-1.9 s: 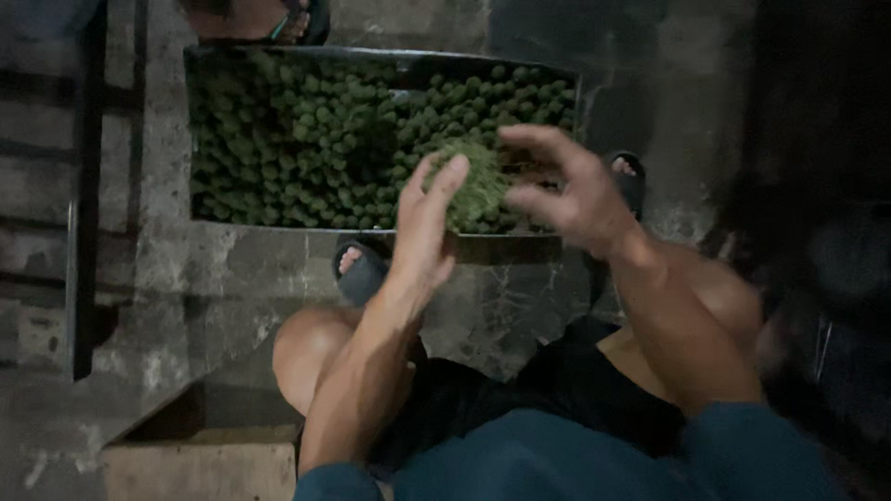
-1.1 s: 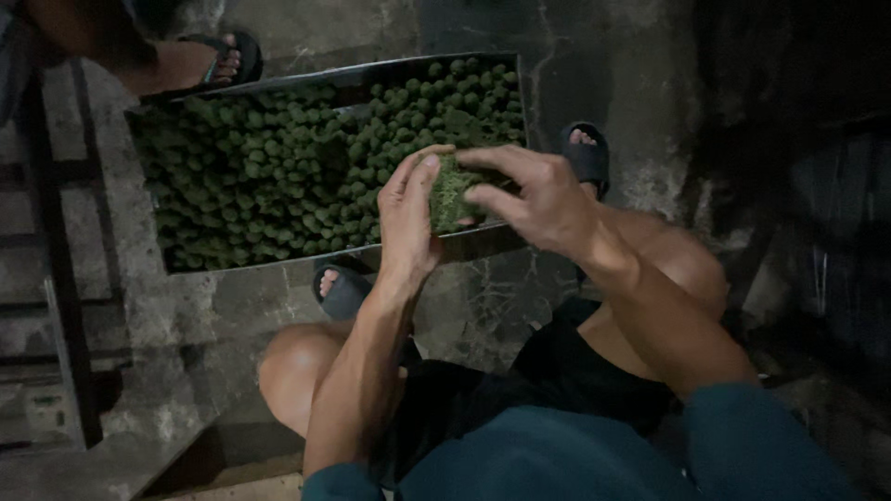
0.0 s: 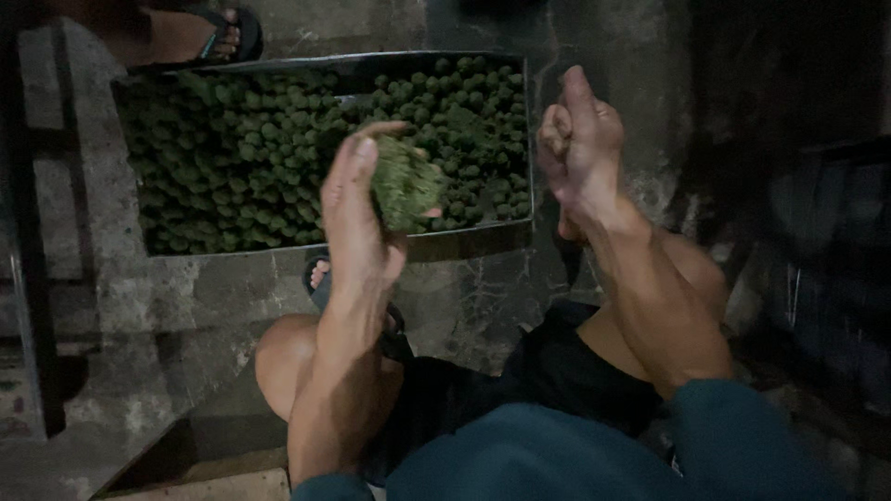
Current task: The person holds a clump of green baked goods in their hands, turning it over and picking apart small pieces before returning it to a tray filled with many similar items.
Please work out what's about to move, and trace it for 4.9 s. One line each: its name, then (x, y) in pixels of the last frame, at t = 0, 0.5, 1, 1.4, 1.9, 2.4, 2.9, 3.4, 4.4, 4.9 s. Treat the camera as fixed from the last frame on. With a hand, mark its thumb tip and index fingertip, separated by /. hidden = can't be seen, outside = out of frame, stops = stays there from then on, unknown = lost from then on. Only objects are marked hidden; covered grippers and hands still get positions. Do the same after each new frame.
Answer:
large green dough clump: (406, 184) (337, 166) (352, 171) (356, 170) (343, 169) (370, 202) (519, 231) (493, 225) (483, 206) (465, 190)
small green dough ball: (553, 132) (567, 121) (579, 111) (536, 128) (527, 162) (492, 176) hidden hidden hidden hidden
small green dough ball: hidden hidden hidden hidden hidden hidden hidden (529, 169) (527, 163) (584, 132)
left hand: (368, 143)/(396, 126) (279, 142)/(313, 109) (298, 146)/(331, 114) (305, 136)/(337, 112) (294, 146)/(323, 119) (337, 172)/(357, 152) (515, 201)/(482, 161) (480, 184)/(497, 178) (480, 162)/(492, 166) (437, 144)/(455, 144)
right hand: (575, 75)/(575, 130) (641, 63)/(618, 112) (610, 69)/(584, 91) (556, 96)/(545, 104) (538, 127)/(540, 159) (494, 182)/(503, 180) (522, 236)/(504, 192) (527, 172)/(516, 157) (501, 170)/(506, 151) (628, 80)/(606, 138)

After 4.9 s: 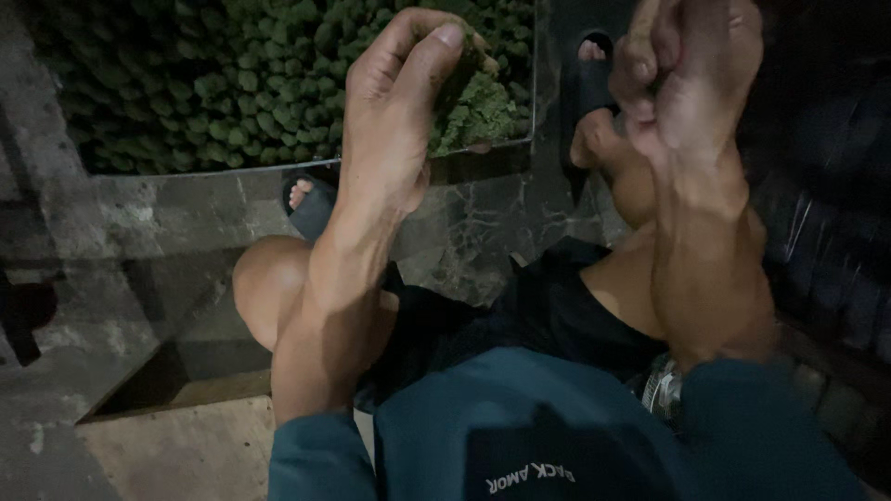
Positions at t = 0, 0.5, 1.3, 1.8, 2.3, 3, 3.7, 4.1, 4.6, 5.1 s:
large green dough clump: (473, 109) (442, 98) (411, 97) (270, 130) (474, 147) (492, 144) (400, 104) (403, 117) (406, 117) (389, 116)
small green dough ball: (622, 53) (683, 26) hidden hidden hidden hidden hidden hidden hidden hidden
small green dough ball: hidden hidden hidden hidden hidden (565, 103) (617, 74) (621, 67) (626, 59) (619, 68)
left hand: (444, 43)/(466, 46) (402, 31)/(421, 34) (361, 39)/(375, 14) (199, 83)/(244, 83) (437, 100)/(455, 99) (468, 96)/(494, 96) (345, 52)/(389, 44) (357, 58)/(395, 59) (364, 64)/(402, 59) (342, 73)/(383, 62)
right hand: outside/(651, 60) outside/(686, 13) outside/(614, 47) (562, 112)/(568, 141) (523, 150)/(514, 97) (553, 122)/(549, 95) (669, 18)/(642, 68) outside/(675, 67) (675, 1)/(632, 23) (628, 26)/(602, 40)

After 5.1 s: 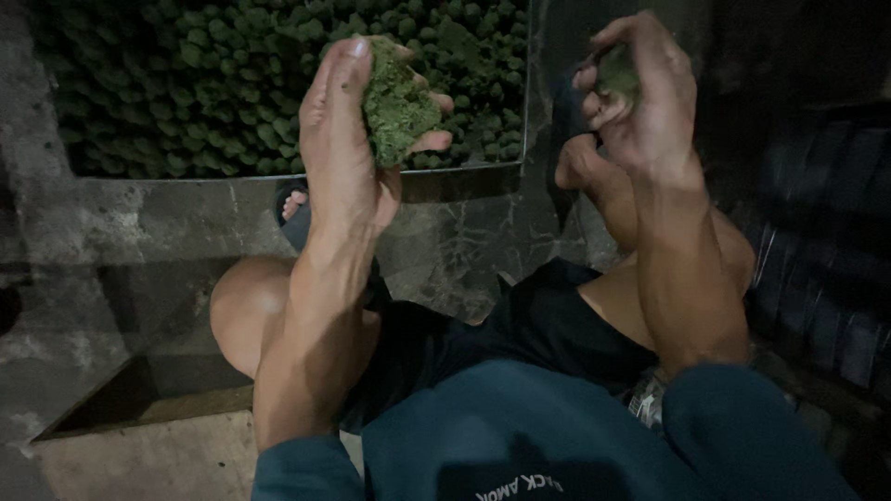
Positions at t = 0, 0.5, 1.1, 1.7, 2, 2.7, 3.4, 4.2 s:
large green dough clump: (398, 104) (236, 79) (490, 162) (481, 151) (491, 156) (436, 114) (437, 112) (428, 128)
small green dough ball: (617, 72) (515, 125) hidden hidden hidden hidden hidden hidden
small green dough ball: hidden hidden hidden hidden (550, 131) (615, 62) (622, 56) (599, 93)
left hand: (355, 60)/(394, 53) (149, 27)/(236, 22) (465, 109)/(486, 120) (456, 120)/(475, 121) (471, 113)/(493, 123) (404, 66)/(444, 69) (409, 64)/(443, 73) (399, 77)/(434, 80)
right hand: (626, 32)/(601, 46) (508, 124)/(514, 107) (488, 190)/(477, 136) (492, 194)/(485, 142) (541, 149)/(530, 119) (678, 21)/(651, 50) (667, 16)/(651, 19) (627, 43)/(596, 71)

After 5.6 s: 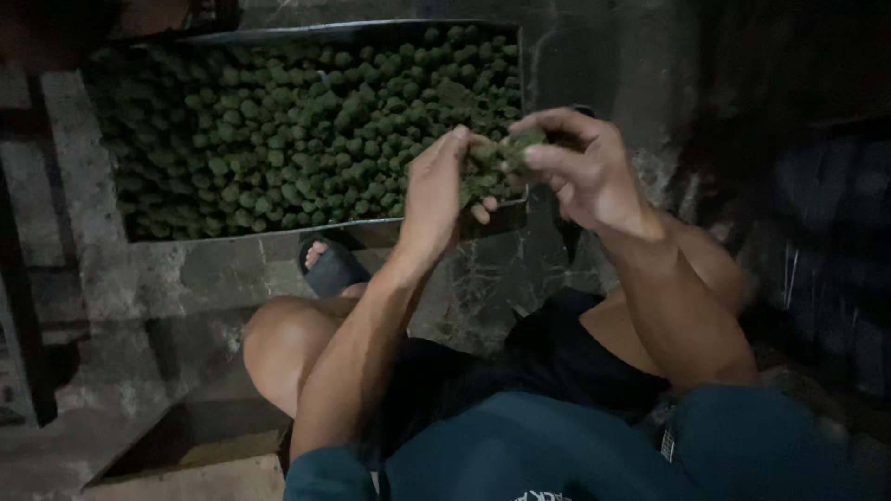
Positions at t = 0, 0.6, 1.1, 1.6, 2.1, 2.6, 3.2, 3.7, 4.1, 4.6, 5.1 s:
large green dough clump: (482, 175) (425, 173) (386, 171) (379, 158) (370, 159) (346, 154) (460, 167) (459, 174) (446, 178) (372, 166) (367, 142)
small green dough ball: (525, 147) (580, 140) (591, 122) (602, 102) (582, 126) (508, 185) hidden hidden hidden hidden hidden
small green dough ball: hidden hidden hidden hidden hidden hidden hidden (494, 160) (542, 160) (627, 90) (571, 114)
left hand: (457, 132)/(490, 146) (417, 111)/(429, 135) (356, 101)/(388, 133) (347, 105)/(385, 129) (340, 102)/(373, 124) (312, 123)/(336, 113) (438, 138)/(463, 140) (444, 140)/(462, 162) (439, 135)/(449, 152) (341, 120)/(377, 129) (331, 113)/(364, 120)
right hand: (521, 154)/(513, 130) (593, 90)/(584, 137) (642, 54)/(620, 122) (644, 49)/(610, 79) (588, 99)/(569, 103) (503, 191)/(509, 177) (465, 187)/(462, 144) (499, 157)/(491, 140) (546, 108)/(537, 144) (651, 62)/(620, 71) (601, 86)/(580, 106)

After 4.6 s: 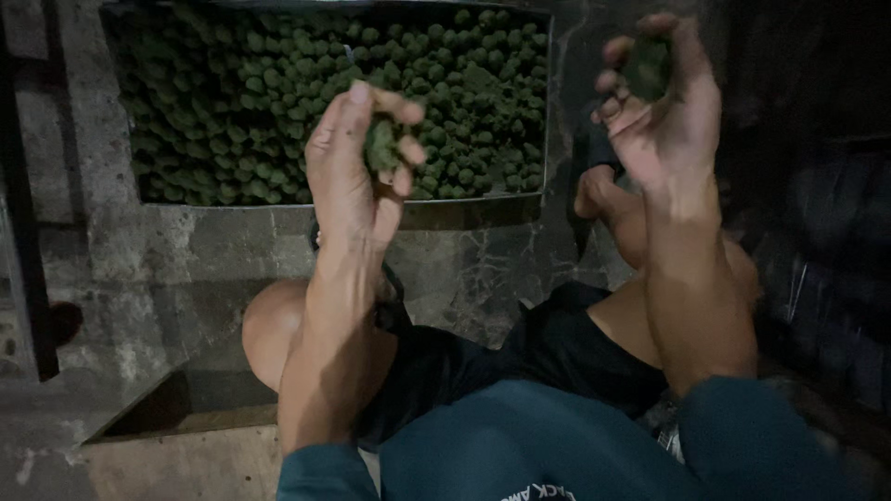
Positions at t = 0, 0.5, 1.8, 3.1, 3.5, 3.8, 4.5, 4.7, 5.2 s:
large green dough clump: (383, 145) (378, 121) (412, 147) (449, 148) (385, 158) (362, 161) (302, 168) (326, 153) (338, 132)
small green dough ball: (647, 67) (588, 94) hidden hidden hidden hidden hidden hidden hidden
small green dough ball: hidden hidden hidden hidden (592, 94) (549, 123) (503, 154) hidden hidden
left hand: (352, 97)/(388, 107) (342, 90)/(374, 98) (380, 118)/(407, 113) (435, 98)/(451, 139) (364, 93)/(386, 135) (325, 101)/(359, 146) (256, 128)/(307, 149) (297, 109)/(327, 126) (318, 102)/(343, 123)
right hand: (674, 37)/(640, 47) (621, 63)/(597, 85) (492, 141)/(492, 112) (622, 65)/(602, 141) (602, 70)/(590, 60) (611, 44)/(600, 110) (505, 143)/(508, 140) (528, 78)/(522, 62) (529, 63)/(536, 67)

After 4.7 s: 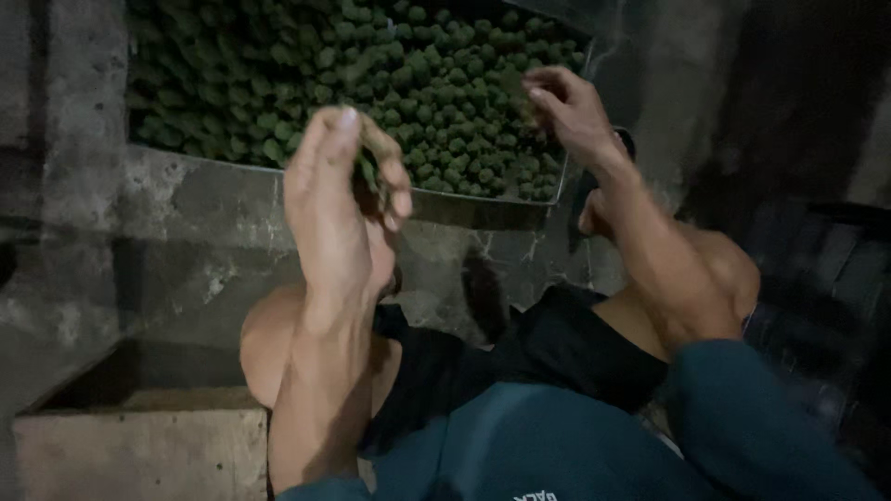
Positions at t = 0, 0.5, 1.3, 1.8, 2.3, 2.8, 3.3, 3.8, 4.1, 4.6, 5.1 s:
large green dough clump: (368, 175) (370, 147) (348, 164) (337, 223) (374, 145) (428, 110) (511, 111) (518, 101) (515, 116) (511, 123) (557, 132)
loose handful of green dough: hidden (541, 87) (539, 90) (529, 110) (532, 91) (601, 69) (524, 114) hidden hidden hidden hidden
left hand: (340, 123)/(370, 145) (348, 111)/(374, 137) (325, 133)/(354, 154) (323, 194)/(344, 209) (351, 109)/(377, 127) (415, 75)/(437, 80) (482, 64)/(510, 58) (487, 84)/(484, 50) (471, 86)/(493, 63) (466, 90)/(496, 58) (520, 82)/(577, 78)
right hand: (538, 96)/(530, 78) (526, 76)/(530, 80) (535, 112)/(522, 75) (533, 128)/(512, 97) (530, 114)/(521, 90) (588, 84)/(606, 43) (516, 156)/(526, 64) (522, 142)/(532, 74) (525, 168)/(548, 93) (683, 63)/(648, 61) (768, 43)/(740, 93)

